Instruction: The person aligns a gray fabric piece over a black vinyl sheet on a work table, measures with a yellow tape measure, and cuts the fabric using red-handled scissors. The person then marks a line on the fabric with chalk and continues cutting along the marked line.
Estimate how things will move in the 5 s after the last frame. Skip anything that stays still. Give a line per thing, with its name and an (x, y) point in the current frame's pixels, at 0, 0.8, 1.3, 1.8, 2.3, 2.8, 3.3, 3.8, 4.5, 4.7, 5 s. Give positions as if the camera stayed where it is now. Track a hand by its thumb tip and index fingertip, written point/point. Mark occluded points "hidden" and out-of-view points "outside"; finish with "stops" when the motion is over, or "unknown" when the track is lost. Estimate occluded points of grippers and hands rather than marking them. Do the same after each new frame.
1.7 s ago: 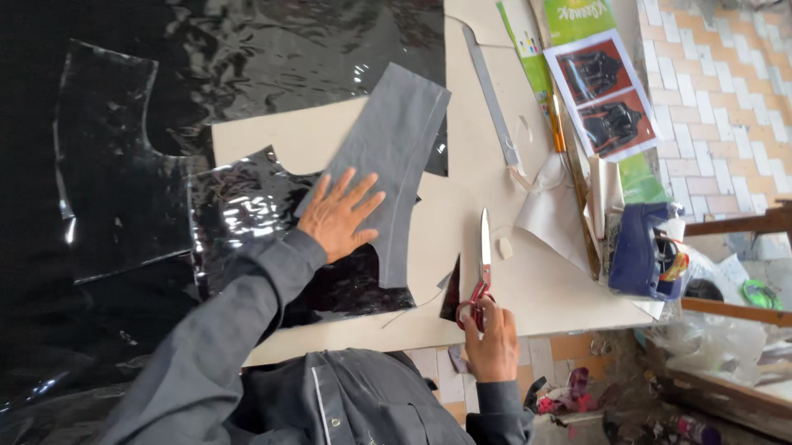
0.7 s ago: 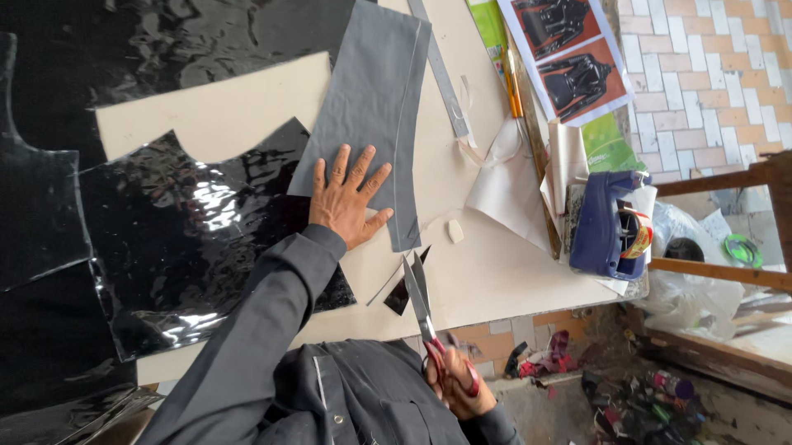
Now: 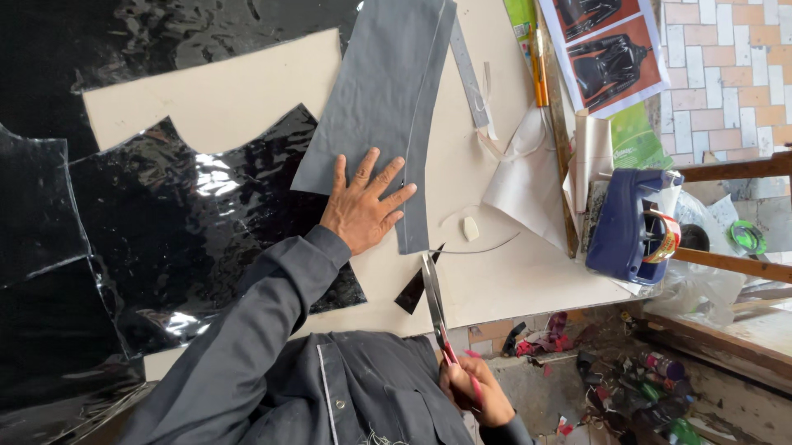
gray fabric piece: (381, 105) (381, 111) (381, 115) (380, 117) (380, 116) (383, 115) (382, 118) (385, 116) (374, 147) stops
red-handled scissors: (443, 334) (435, 313) (436, 306) (438, 308) (436, 310) (435, 294) (432, 282) (430, 283) (434, 296) (440, 302) (443, 298)
left hand: (400, 215)/(411, 188) (402, 213)/(412, 187) (404, 214)/(413, 188) (405, 214)/(413, 190) (406, 215)/(414, 190) (405, 213)/(416, 190) (401, 212)/(413, 186) (400, 212)/(412, 185) (395, 241)/(401, 203) (390, 209)/(394, 166) (392, 209)/(394, 165)
right hand: (451, 365)/(449, 391) (434, 338)/(431, 355) (426, 330)/(426, 346) (428, 330)/(430, 348) (424, 334)/(432, 354) (423, 316)/(428, 337) (419, 301)/(423, 324) (414, 300)/(415, 323) (419, 319)/(429, 342) (428, 328)/(435, 347) (429, 319)/(438, 338)

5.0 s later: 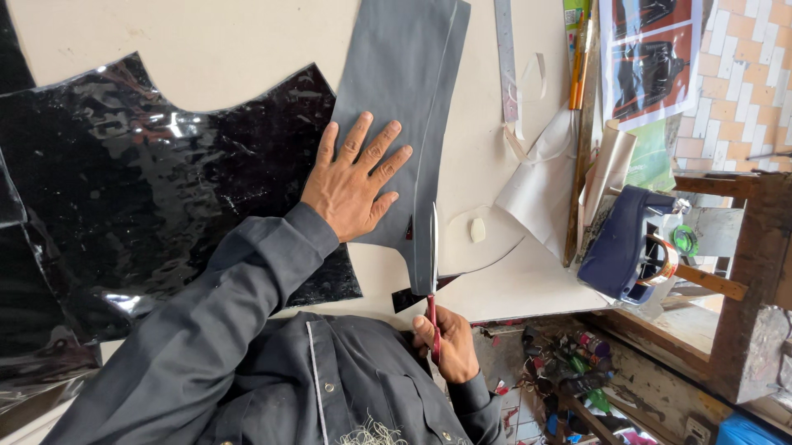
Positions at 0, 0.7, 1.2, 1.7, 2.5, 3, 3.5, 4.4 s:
gray fabric piece: (392, 130) (392, 126) (394, 125) (395, 128) (388, 180) (385, 184) (385, 182) (382, 176)
red-handled scissors: (432, 294) (428, 282) (424, 266) (421, 246) (435, 279) (432, 260) (433, 237) (431, 193)
left hand: (396, 197)/(407, 148) (395, 195)/(407, 148) (394, 193)/(406, 146) (395, 191)/(407, 145) (405, 193)/(418, 145) (402, 174)/(418, 130) stops
right hand: (417, 315)/(420, 332) (412, 306)/(414, 323) (408, 288)/(405, 303) (407, 268)/(407, 291) (420, 310)/(425, 328) (413, 284)/(412, 303) (415, 261)/(415, 285) (414, 222)/(413, 251)

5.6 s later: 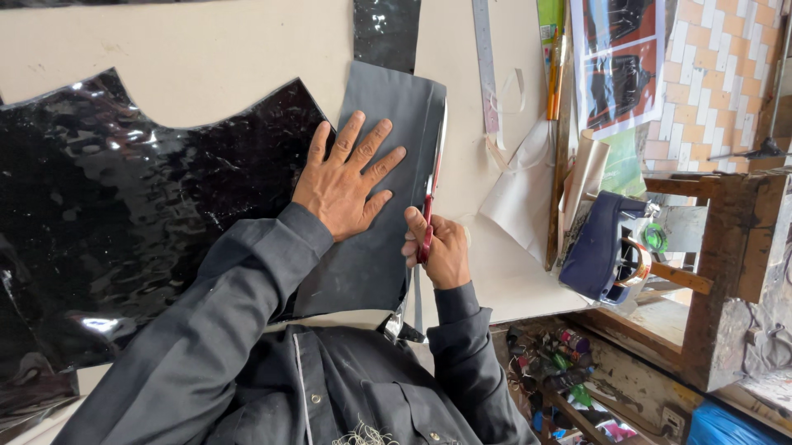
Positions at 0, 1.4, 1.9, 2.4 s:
gray fabric piece: (370, 201) (379, 202) (399, 202) (426, 191)
red-handled scissors: (431, 192) (509, 239) stops
narrow glossy black vinyl panel: hidden outside outside (20, 281)
left hand: (390, 195)/(401, 150) outside outside outside
right hand: (411, 210)/(411, 239) (381, 256)/(409, 251) (424, 242)/(439, 233) (456, 233)/(464, 228)

